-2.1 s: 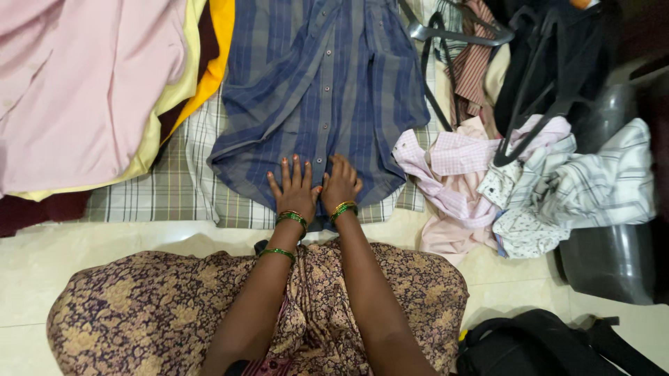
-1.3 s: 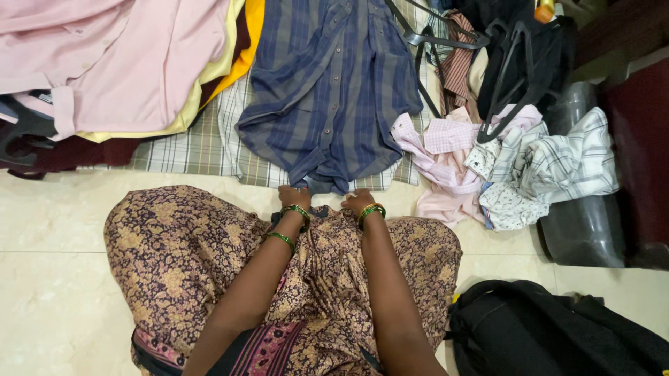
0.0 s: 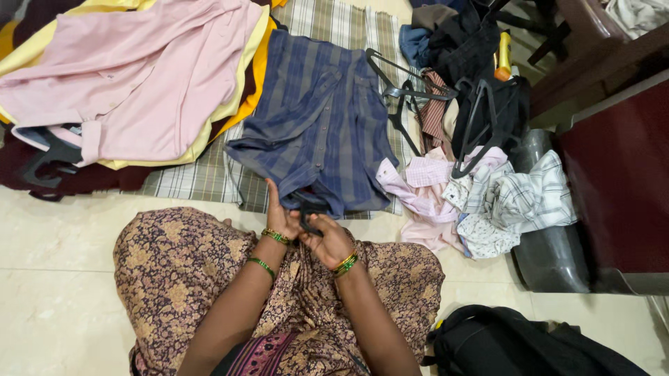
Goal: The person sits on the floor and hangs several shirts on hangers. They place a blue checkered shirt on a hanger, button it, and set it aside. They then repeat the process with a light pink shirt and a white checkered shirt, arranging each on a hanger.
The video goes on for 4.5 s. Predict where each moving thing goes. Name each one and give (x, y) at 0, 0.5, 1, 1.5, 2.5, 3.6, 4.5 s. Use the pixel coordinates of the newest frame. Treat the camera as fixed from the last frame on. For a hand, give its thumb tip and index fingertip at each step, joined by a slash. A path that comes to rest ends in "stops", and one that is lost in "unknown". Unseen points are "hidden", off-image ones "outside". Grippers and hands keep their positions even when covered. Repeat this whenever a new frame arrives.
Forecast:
blue checkered shirt on a black hanger: (314, 125) (316, 129) (311, 150) (296, 167) (251, 140) (163, 69) (147, 70)
left hand: (268, 181)/(298, 187) (293, 185)/(300, 185) (272, 190)/(280, 190) (248, 205)/(253, 210) (164, 147)/(168, 134) (57, 113)/(51, 97) (186, 126)/(171, 90)
right hand: (312, 215)/(299, 214) (366, 207)/(356, 209) (381, 137)/(363, 137) (340, 99)/(342, 112) (321, 61)/(319, 55) (254, 38)/(258, 42) (237, 66)/(228, 58)

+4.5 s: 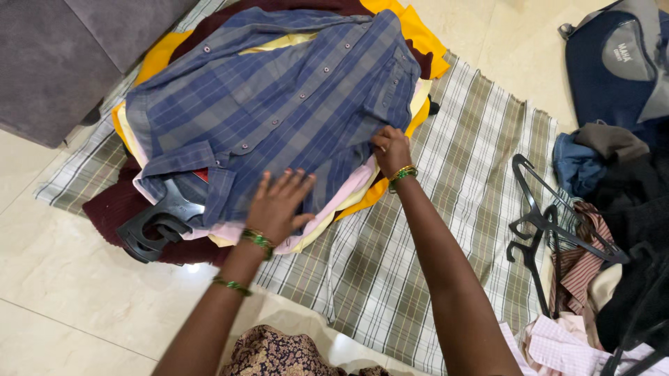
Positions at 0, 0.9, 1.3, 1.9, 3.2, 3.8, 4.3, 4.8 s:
blue checkered shirt on a black hanger: (277, 115) (283, 119) (286, 110) (303, 112) stops
light pink plain shirt: (570, 326) (570, 326) (570, 326) (570, 326) (570, 326) (570, 326) (570, 326) outside
lilac small-check shirt: (559, 350) (559, 350) (559, 350) (559, 350) (559, 350) outside outside outside
left hand: (311, 216)/(311, 176) (313, 223)/(308, 208) (302, 211)/(302, 193) (281, 263)/(278, 226) (405, 357)/(411, 328) (407, 363)/(413, 325) (490, 364)/(497, 358) outside/(544, 358)
right hand: (375, 151)/(370, 142) (420, 104)/(437, 101) (303, 230)/(308, 200) (382, 305)/(383, 284) outside outside outside outside

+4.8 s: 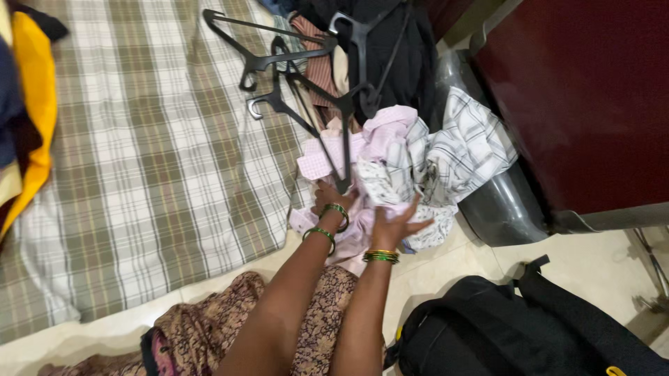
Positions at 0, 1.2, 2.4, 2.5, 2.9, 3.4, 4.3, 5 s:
light pink plain shirt: (334, 198) (235, 205) (95, 244) (91, 243) (74, 235) (127, 262) (108, 188) (127, 176)
lilac small-check shirt: (361, 188) (331, 155) stops
left hand: (355, 192)/(324, 184) (230, 181)/(229, 164) (113, 254)/(103, 228) (87, 248)/(64, 234) outside (114, 240)/(91, 227) (80, 263)/(58, 243) (125, 247)/(128, 229)
right hand: (405, 204)/(435, 196) (266, 223)/(272, 190) (156, 255)/(150, 247) (180, 230)/(183, 202) (261, 171)/(267, 159) (252, 240)/(239, 236) (234, 233)/(237, 226) (228, 203)/(254, 186)

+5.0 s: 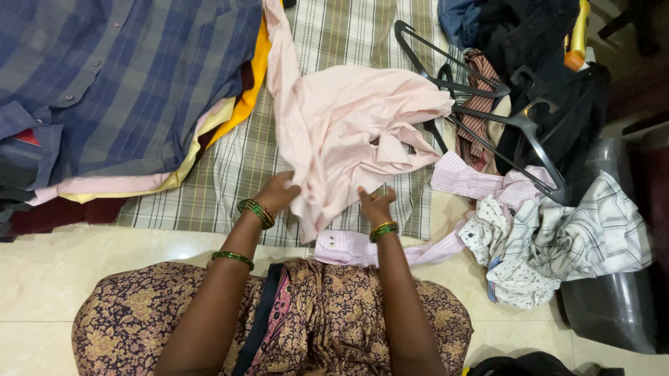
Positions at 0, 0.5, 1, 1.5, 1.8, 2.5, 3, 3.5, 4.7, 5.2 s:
light pink plain shirt: (334, 136) (350, 132) (352, 134) (353, 144) (353, 140) (343, 142) (375, 151) (366, 167) (367, 171) (337, 193)
left hand: (300, 190)/(300, 175) (336, 193)/(337, 166) (351, 215)/(345, 186) (344, 227)/(356, 208) (356, 204)/(355, 191) (334, 195)/(322, 186) (341, 230)/(352, 203) (329, 282)/(357, 283) (321, 189)/(331, 201) (335, 199)/(337, 191)
right hand: (363, 189)/(387, 183) (370, 181)/(360, 172) (370, 195)/(343, 192) (358, 204)/(350, 194) (366, 203)/(355, 195) (349, 208)/(330, 198) (364, 213)/(360, 200) (329, 209)/(354, 171) (375, 190)/(370, 184) (356, 211)/(386, 166)

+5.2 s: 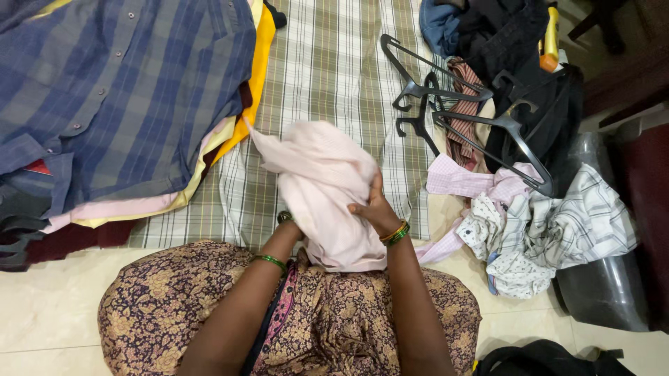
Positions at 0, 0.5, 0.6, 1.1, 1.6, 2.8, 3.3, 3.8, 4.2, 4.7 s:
light pink plain shirt: (329, 193) (335, 190) (336, 191) (341, 192) (337, 191) (362, 104) (348, 108) (343, 130) (338, 136) (337, 137)
left hand: (328, 200)/(330, 194) (332, 187)/(311, 139) (335, 202)/(320, 155) (317, 169)/(312, 155) (325, 173)/(287, 139) (315, 159)/(282, 139) (297, 180)/(292, 170) (304, 227)/(297, 197) (297, 225)/(303, 200) (296, 225)/(295, 206)
right hand: (348, 206)/(373, 164) (351, 201)/(348, 186) (365, 184)/(354, 181) (379, 188)/(379, 172) (386, 183)/(400, 169) (376, 179)/(404, 169) (374, 197)/(389, 189) (337, 228)/(357, 209) (345, 235)/(352, 238) (342, 240)/(353, 241)

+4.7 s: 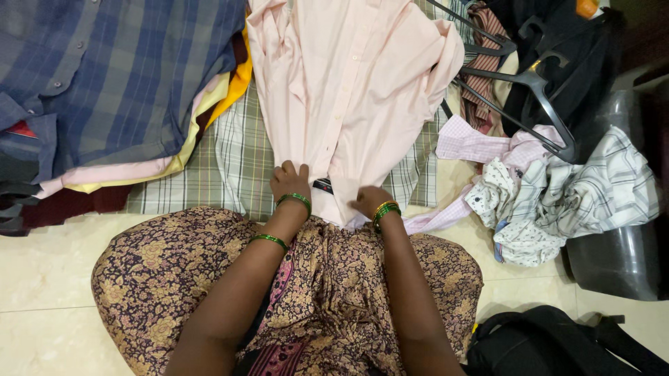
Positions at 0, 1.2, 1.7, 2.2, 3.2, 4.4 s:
left hand: (302, 189)/(301, 169) (357, 227)/(359, 189) (343, 210)/(366, 183) (345, 221)/(366, 197) (355, 225)/(350, 210) (327, 192)/(316, 162)
right hand: (349, 206)/(360, 207) (388, 163)/(398, 151) (422, 134)/(407, 125) (467, 135)/(450, 125) (417, 81)/(413, 71) (319, 115)/(318, 106)

